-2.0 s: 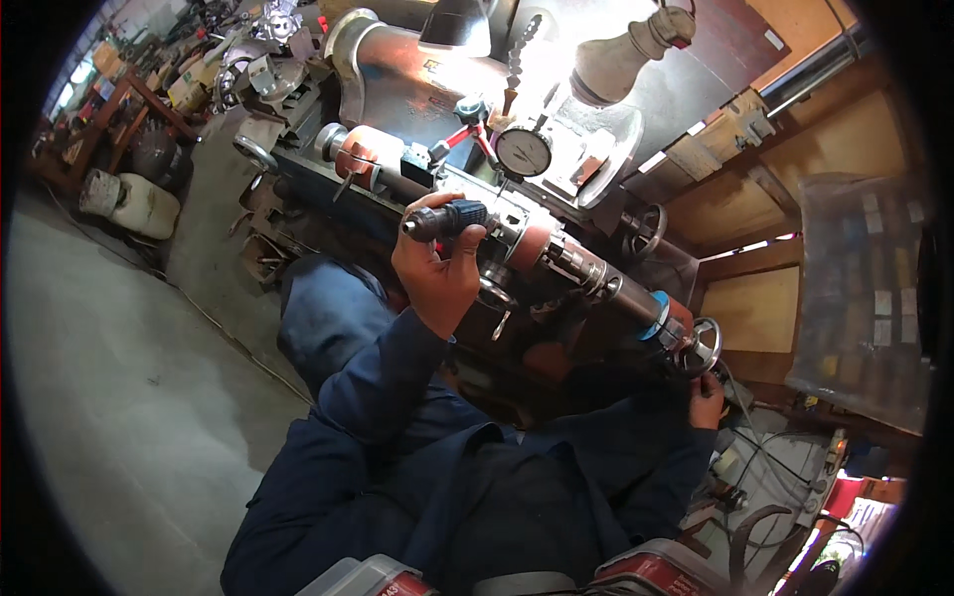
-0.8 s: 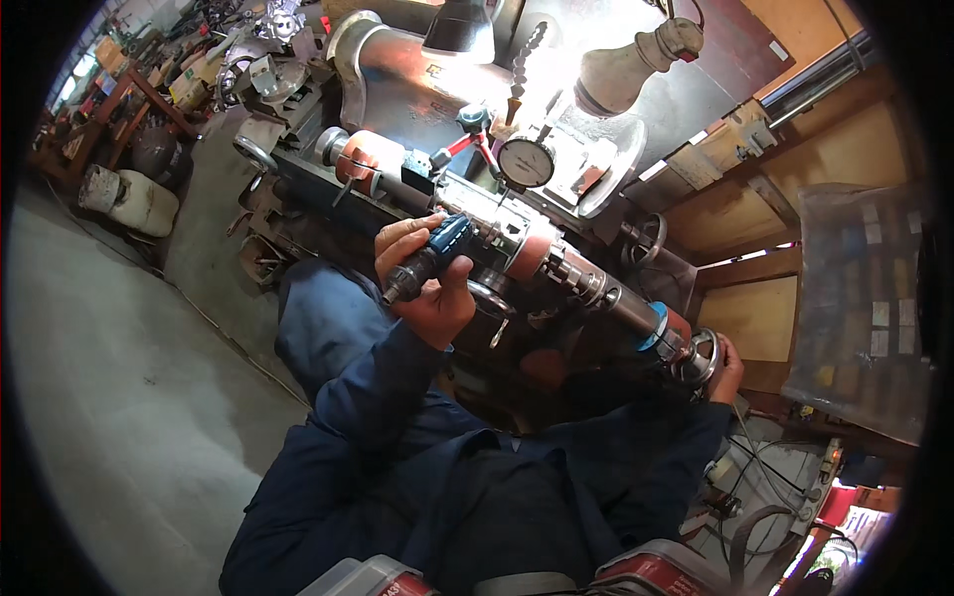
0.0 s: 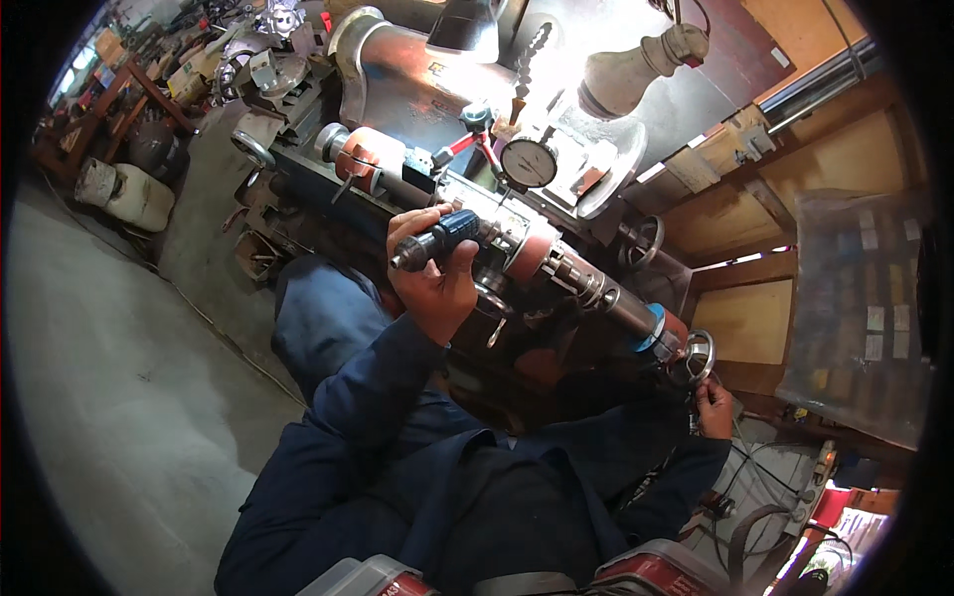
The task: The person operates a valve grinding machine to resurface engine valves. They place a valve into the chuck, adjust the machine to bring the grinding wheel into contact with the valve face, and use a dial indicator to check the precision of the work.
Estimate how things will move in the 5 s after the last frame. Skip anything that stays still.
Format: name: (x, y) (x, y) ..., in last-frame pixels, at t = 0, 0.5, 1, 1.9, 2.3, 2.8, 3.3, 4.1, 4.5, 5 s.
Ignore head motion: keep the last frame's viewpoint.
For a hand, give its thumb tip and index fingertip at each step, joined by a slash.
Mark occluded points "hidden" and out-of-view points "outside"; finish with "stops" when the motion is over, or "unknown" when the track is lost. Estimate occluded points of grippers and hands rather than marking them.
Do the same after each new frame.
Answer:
blue and black air die grinder: (437, 240) (466, 224) (424, 248) (443, 249) (434, 246) (449, 241) (421, 242) (491, 319) (553, 356) (694, 439)
chrome spindle handwheel with crank: (693, 359) (688, 357) (694, 360) (692, 360) (689, 356) (690, 359) (689, 357) (688, 356) (672, 334) (691, 354)
left hand: (482, 246)/(436, 214) (493, 241)/(465, 219) (467, 252)/(413, 225) (484, 254)/(434, 226) (479, 252)/(430, 223) (487, 246)/(445, 217) (472, 244)/(426, 216) (532, 330)/(493, 296) (572, 382)/(578, 340) (604, 434)/(636, 381)
right hand: (698, 385)/(695, 387) (684, 387)/(682, 381) (715, 357)/(710, 351) (709, 338)/(702, 336) (687, 383)/(683, 386) (694, 386)/(688, 388) (692, 386)/(686, 384) (694, 382)/(689, 378) (672, 357)/(671, 350) (685, 434)/(693, 442)

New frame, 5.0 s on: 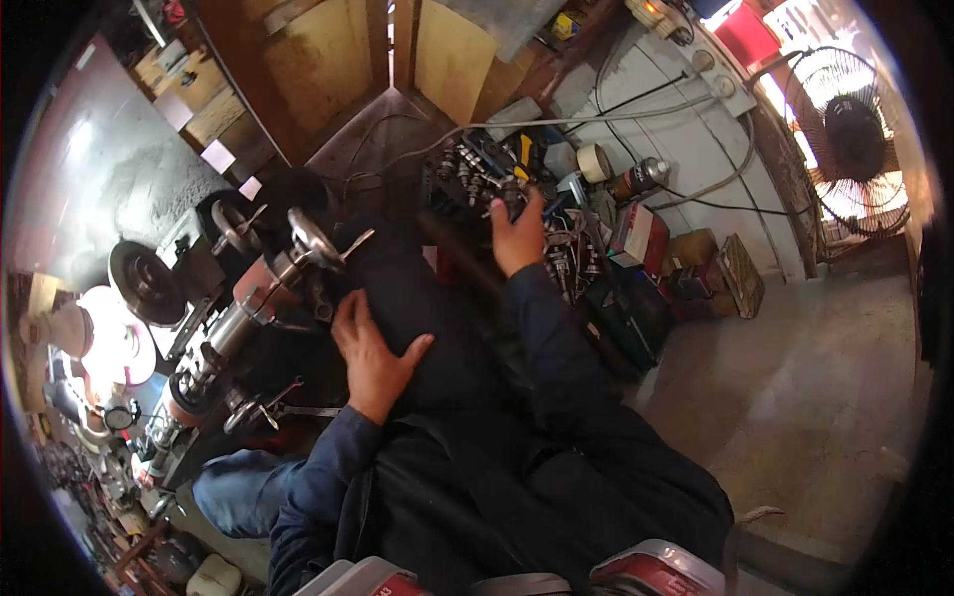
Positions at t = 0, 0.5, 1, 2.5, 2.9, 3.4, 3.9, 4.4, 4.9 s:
dirty gray rag: hidden (613, 217) (525, 233) (596, 197) (596, 197) (596, 197) hidden hidden hidden
red and white cardboard box: (638, 238) (625, 233) (612, 227) (647, 227) stops
left hand: (413, 339)/(350, 296) (355, 369)/(344, 379) (354, 374)/(340, 394) (379, 383)/(375, 393) (378, 396)/(369, 389) (374, 404)/(366, 396) unknown
right hand: (493, 209)/(520, 193) (614, 192)/(616, 183) (551, 245)/(558, 235) (566, 251)/(576, 256) (575, 246)/(586, 252) (585, 228)/(594, 230) (595, 219)/(604, 220) (595, 203)/(604, 201) (299, 320)/(289, 311)

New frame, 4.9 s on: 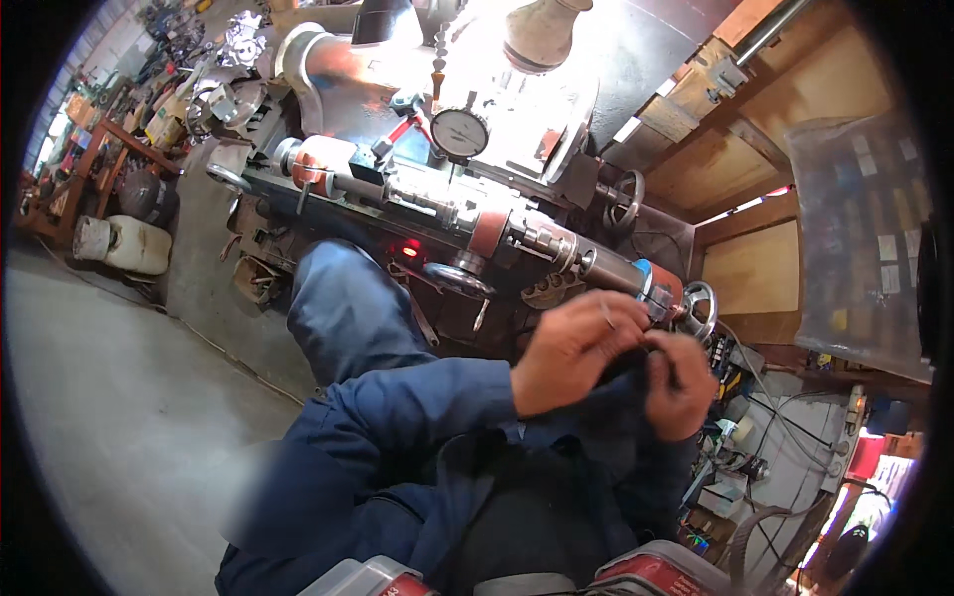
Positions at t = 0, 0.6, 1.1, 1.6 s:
small metal hex key: (607, 314) (519, 199) (519, 196) (526, 210)
left hand: (633, 344)/(647, 327) (529, 211)/(524, 204) (527, 211)/(523, 209) (531, 213)/(537, 214)
right hand: (674, 350)/(674, 336) (709, 323)/(702, 321) (708, 328)/(701, 324) (752, 263)/(766, 265)

